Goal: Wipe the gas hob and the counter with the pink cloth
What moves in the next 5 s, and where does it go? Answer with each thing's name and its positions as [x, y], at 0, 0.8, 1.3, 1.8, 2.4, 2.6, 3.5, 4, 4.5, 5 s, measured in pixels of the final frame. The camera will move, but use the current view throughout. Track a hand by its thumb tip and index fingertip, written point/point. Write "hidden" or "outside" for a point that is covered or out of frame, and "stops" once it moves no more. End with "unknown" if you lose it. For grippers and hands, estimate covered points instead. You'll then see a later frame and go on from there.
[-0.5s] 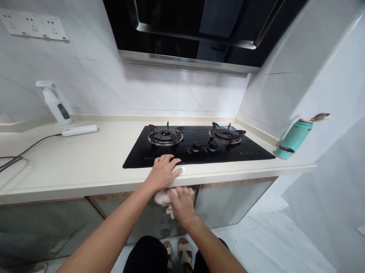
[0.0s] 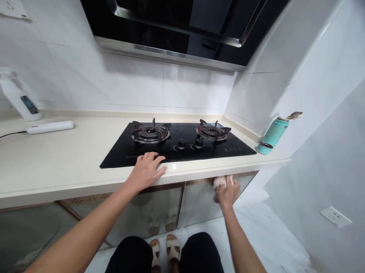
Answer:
pink cloth: [220, 184] [231, 185] [245, 181] [257, 178] [233, 184] [244, 182] [169, 195] [229, 217] [266, 170] [237, 163]
right hand: [224, 186]/[225, 177] [237, 182]/[236, 174] unknown

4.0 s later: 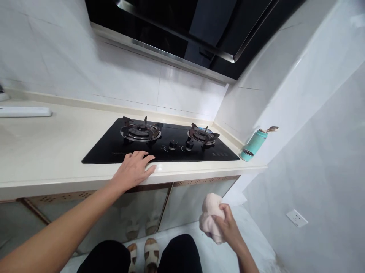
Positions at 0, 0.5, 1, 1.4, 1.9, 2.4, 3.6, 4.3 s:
pink cloth: [212, 216] [246, 173] [222, 166] [167, 171] [208, 169] [239, 169] [202, 155] [187, 170]
left hand: [154, 164]/[155, 158] [153, 164]/[154, 158] [154, 163]/[155, 158] [149, 156]/[152, 155] [149, 155]/[151, 160] [152, 156]/[152, 162] [116, 163]/[118, 159] [117, 165]/[118, 159]
right hand: [214, 212]/[218, 208] [249, 165]/[256, 160] [221, 159]/[223, 155] [154, 169]/[154, 156] [210, 172]/[210, 165] [244, 161]/[241, 161] [202, 143]/[205, 138] [185, 156]/[184, 154]

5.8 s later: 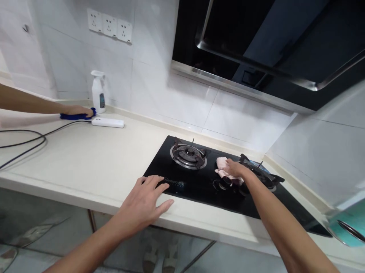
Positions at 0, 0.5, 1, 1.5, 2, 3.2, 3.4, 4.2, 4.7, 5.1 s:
pink cloth: [226, 170] [223, 159] [218, 166] [213, 174] [193, 193] [245, 197] [246, 196] [270, 197] [261, 208] [210, 201]
left hand: [170, 199]/[168, 186] [170, 201]/[172, 187] [169, 196]/[168, 188] [167, 189]/[167, 182] [162, 181]/[162, 182] [165, 185]/[162, 188] stops
right hand: [221, 169]/[223, 167] [215, 154]/[217, 153] [214, 168]/[215, 168] [201, 183]/[202, 182] [173, 201]/[178, 195] [232, 185]/[230, 185] [233, 188]/[231, 190] [272, 185]/[267, 182] [254, 200]/[255, 194] [203, 199]/[204, 194]

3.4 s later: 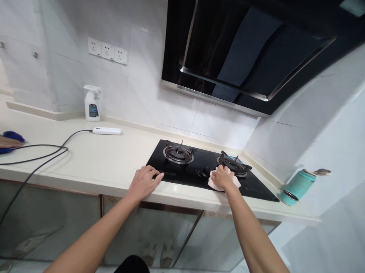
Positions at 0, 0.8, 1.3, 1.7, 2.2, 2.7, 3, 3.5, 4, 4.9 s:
pink cloth: [223, 181] [240, 180] [234, 189] [196, 185] [232, 198] [215, 194] [174, 189] [180, 178] [186, 169] [201, 188]
left hand: [162, 174]/[160, 178] [163, 174]/[160, 178] [163, 175]/[160, 177] [163, 174]/[160, 176] [163, 173]/[160, 176] [163, 173]/[160, 176] [159, 170]/[157, 175] [158, 170]/[156, 177] [159, 171]/[157, 177] [182, 193]/[182, 182]
right hand: [214, 176]/[212, 178] [240, 171]/[238, 170] [229, 183]/[231, 181] [191, 184]/[191, 181] [235, 192]/[228, 189] [214, 187]/[213, 189] [167, 187]/[169, 186] unknown

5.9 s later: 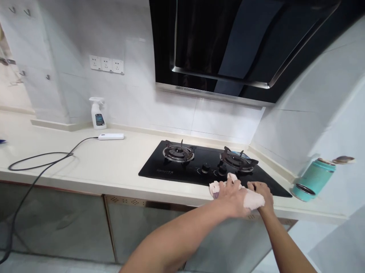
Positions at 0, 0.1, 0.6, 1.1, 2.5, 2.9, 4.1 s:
pink cloth: [240, 193] [239, 195] [189, 184] [107, 174] [84, 173] [125, 182] [188, 186]
left hand: [250, 212]/[247, 193] [254, 215]/[248, 196] [194, 195]/[194, 183] [114, 175]/[111, 167] [97, 171]/[92, 165] [133, 180]/[132, 172] [208, 195]/[202, 185]

